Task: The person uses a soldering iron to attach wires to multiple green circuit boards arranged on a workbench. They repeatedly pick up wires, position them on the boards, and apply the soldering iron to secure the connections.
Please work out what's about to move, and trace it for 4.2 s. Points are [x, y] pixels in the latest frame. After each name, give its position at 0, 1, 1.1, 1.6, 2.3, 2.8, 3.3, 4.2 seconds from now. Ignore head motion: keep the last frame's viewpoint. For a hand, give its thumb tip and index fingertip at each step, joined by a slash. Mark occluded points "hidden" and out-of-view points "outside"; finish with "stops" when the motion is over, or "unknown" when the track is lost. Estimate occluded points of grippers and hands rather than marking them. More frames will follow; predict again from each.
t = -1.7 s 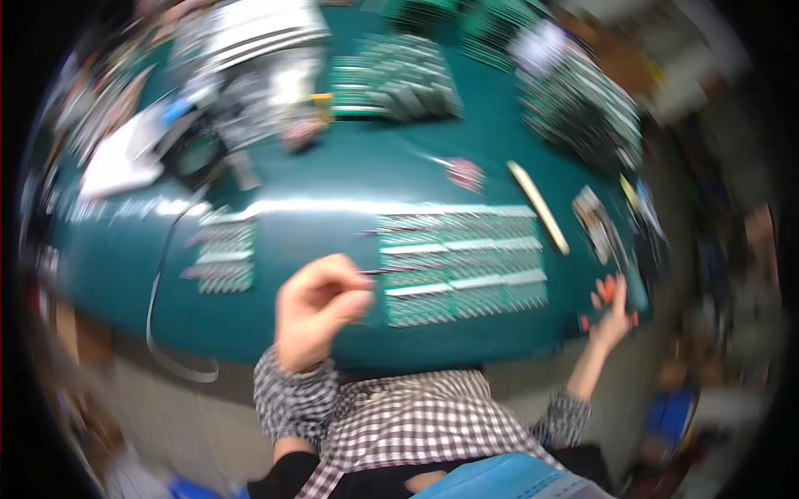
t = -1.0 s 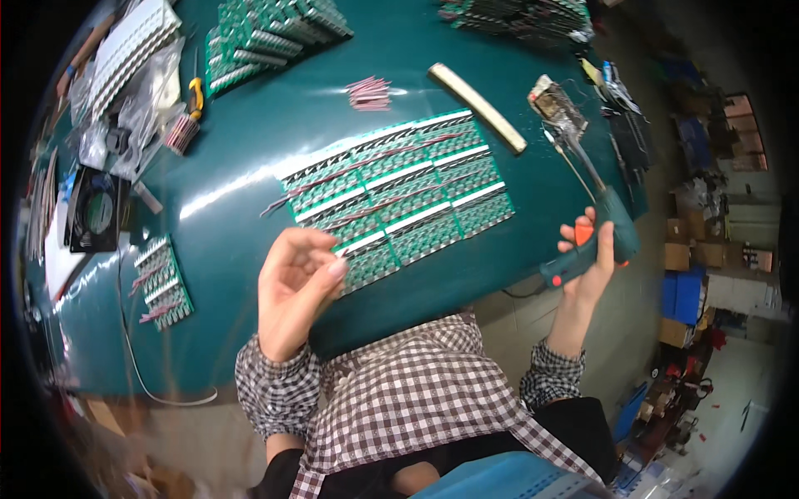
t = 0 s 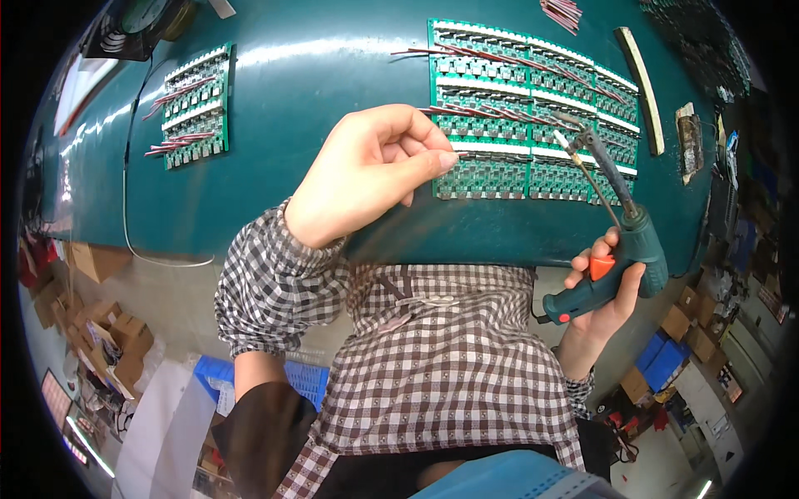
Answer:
green soldering gun: [633, 240] [599, 259] [599, 260] [597, 259] [579, 265] [572, 264] stops
short red and white wire: [462, 155] [418, 179] stops
left hand: [450, 160]/[440, 156] [425, 180]/[417, 178] [426, 181]/[418, 177] [432, 180]/[426, 175] [428, 175]/[421, 171] stops
right hand: [644, 267]/[609, 234] [596, 295]/[575, 252] [597, 297]/[575, 253] [594, 298]/[573, 254] [570, 305]/[560, 263] [560, 307]/[552, 274] [559, 303]/[553, 263] [553, 306]/[552, 264]

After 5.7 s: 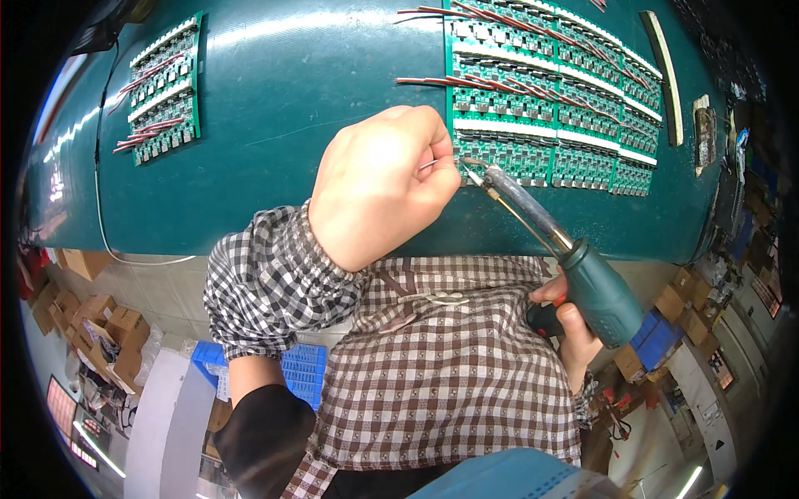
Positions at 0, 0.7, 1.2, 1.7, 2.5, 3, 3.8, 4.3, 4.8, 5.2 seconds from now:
right hand: [560, 308]/[561, 263] [561, 312]/[556, 277] [560, 310]/[560, 261] [564, 313]/[565, 261] [569, 313]/[566, 262] [562, 316]/[560, 274] [559, 312]/[553, 280] [557, 310]/[552, 286] [564, 317]/[562, 268] [563, 316]/[556, 279]

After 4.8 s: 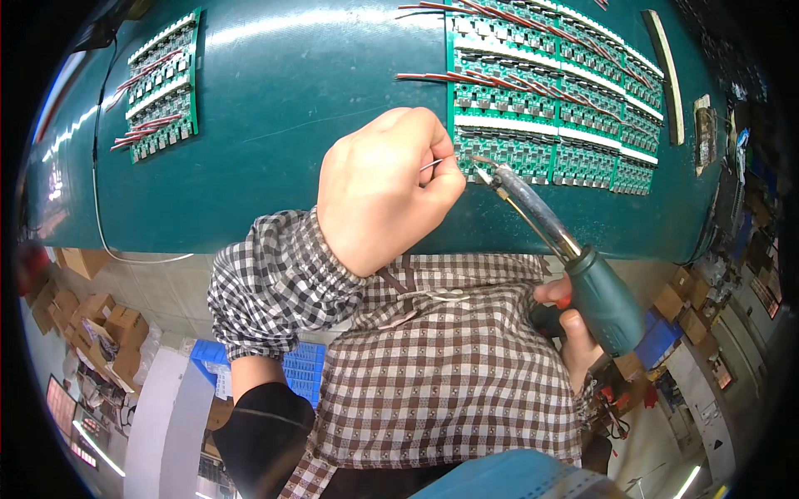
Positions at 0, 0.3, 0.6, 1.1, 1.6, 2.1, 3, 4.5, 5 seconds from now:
green soldering gun: [588, 267] [585, 267] [582, 267] [580, 267] [579, 266] [585, 267] [650, 252] [676, 229] [669, 233]
right hand: [566, 316]/[563, 267] [565, 316]/[557, 279] [563, 317]/[554, 286] [563, 315]/[553, 291] [547, 318]/[557, 272] [564, 315]/[556, 285] [645, 285]/[630, 241] [670, 269]/[650, 222] [660, 277]/[643, 227]

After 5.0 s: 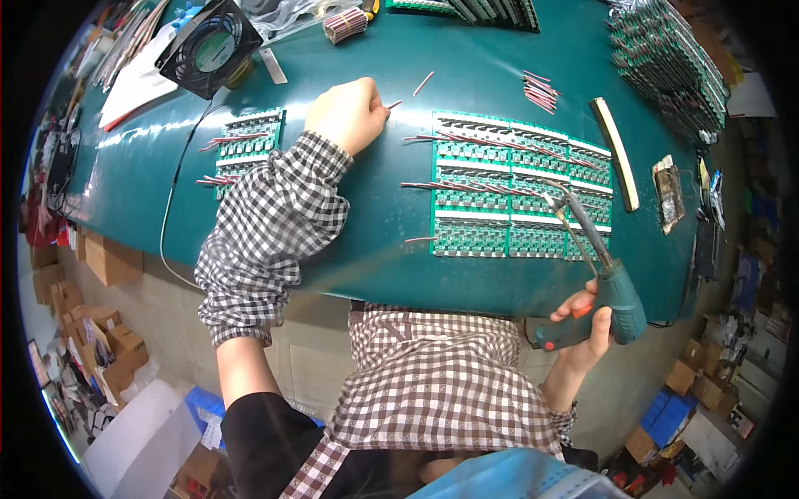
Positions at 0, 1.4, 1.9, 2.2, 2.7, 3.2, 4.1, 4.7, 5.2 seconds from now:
green soldering gun: [612, 278] [570, 312] [555, 312] [548, 311] stops
short red and white wire: [393, 105] [436, 242] stops
left hand: [387, 109]/[372, 105] [443, 241]/[437, 237] stops
right hand: [606, 311]/[592, 280] [558, 344]/[555, 308] [541, 347]/[541, 316] [531, 347]/[532, 325] [523, 351]/[530, 323] [528, 341]/[528, 328] [526, 344]/[531, 327] [531, 340]/[529, 324] [522, 353]/[537, 321]

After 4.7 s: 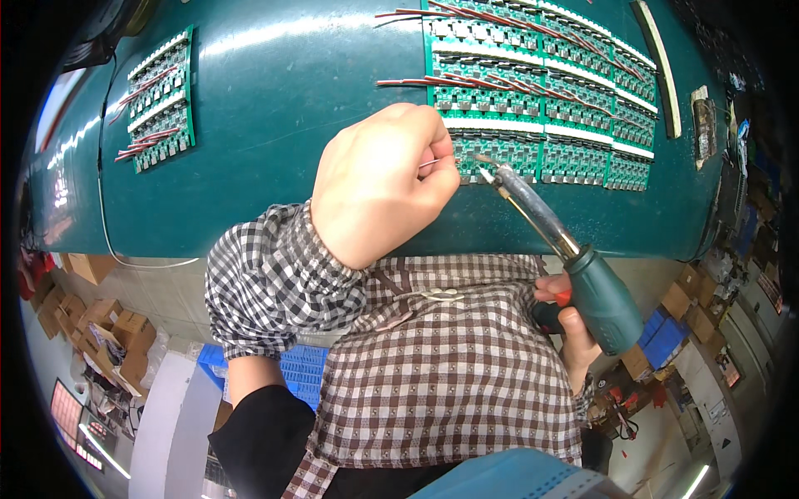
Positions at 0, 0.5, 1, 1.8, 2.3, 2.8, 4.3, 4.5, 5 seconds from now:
green soldering gun: [587, 267] [582, 266] [579, 267] [582, 269] [580, 269] [578, 268] [649, 237] [650, 245] [642, 253]
short red and white wire: hidden hidden hidden hidden hidden hidden outside outside [464, 164]
left hand: [437, 159]/[432, 154] [437, 160]/[436, 156] [437, 160]/[436, 155] [438, 159]/[437, 155] [441, 161]/[436, 156] [440, 162]/[434, 156] outside outside [442, 155]/[438, 147]
right hand: [568, 307]/[560, 273] [553, 317]/[568, 269] [552, 311]/[560, 277] [562, 311]/[559, 284] [543, 317]/[570, 268] [541, 317]/[567, 269] [644, 281]/[623, 234] [644, 287]/[624, 239] [635, 299]/[613, 245]

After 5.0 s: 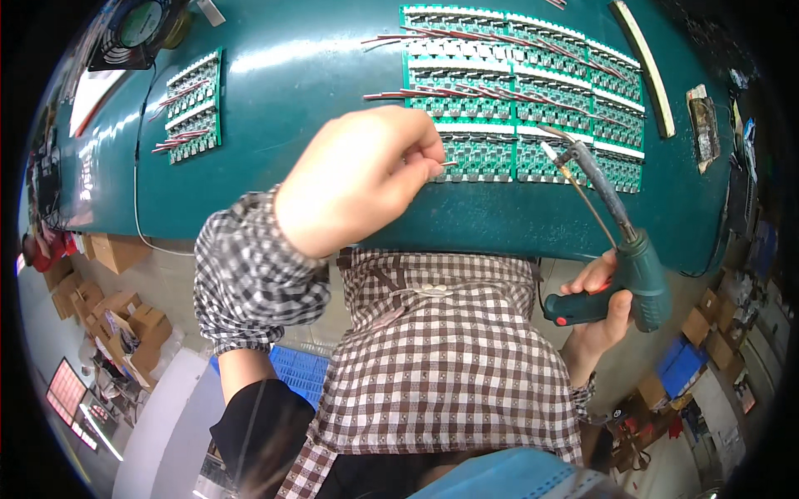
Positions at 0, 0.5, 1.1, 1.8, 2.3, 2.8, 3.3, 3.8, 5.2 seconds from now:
green soldering gun: [634, 252] [625, 265] [601, 268] [582, 268] [574, 267] [574, 269] stops
left hand: [428, 157]/[425, 151] [440, 162]/[434, 157] [444, 163]/[439, 158] stops
right hand: [627, 299]/[606, 248] [608, 311]/[599, 260] [579, 311]/[579, 264] [552, 313]/[557, 281] [553, 305]/[554, 280] [538, 309]/[563, 271] [537, 310]/[558, 274] [548, 308]/[556, 283] [534, 315]/[558, 280]

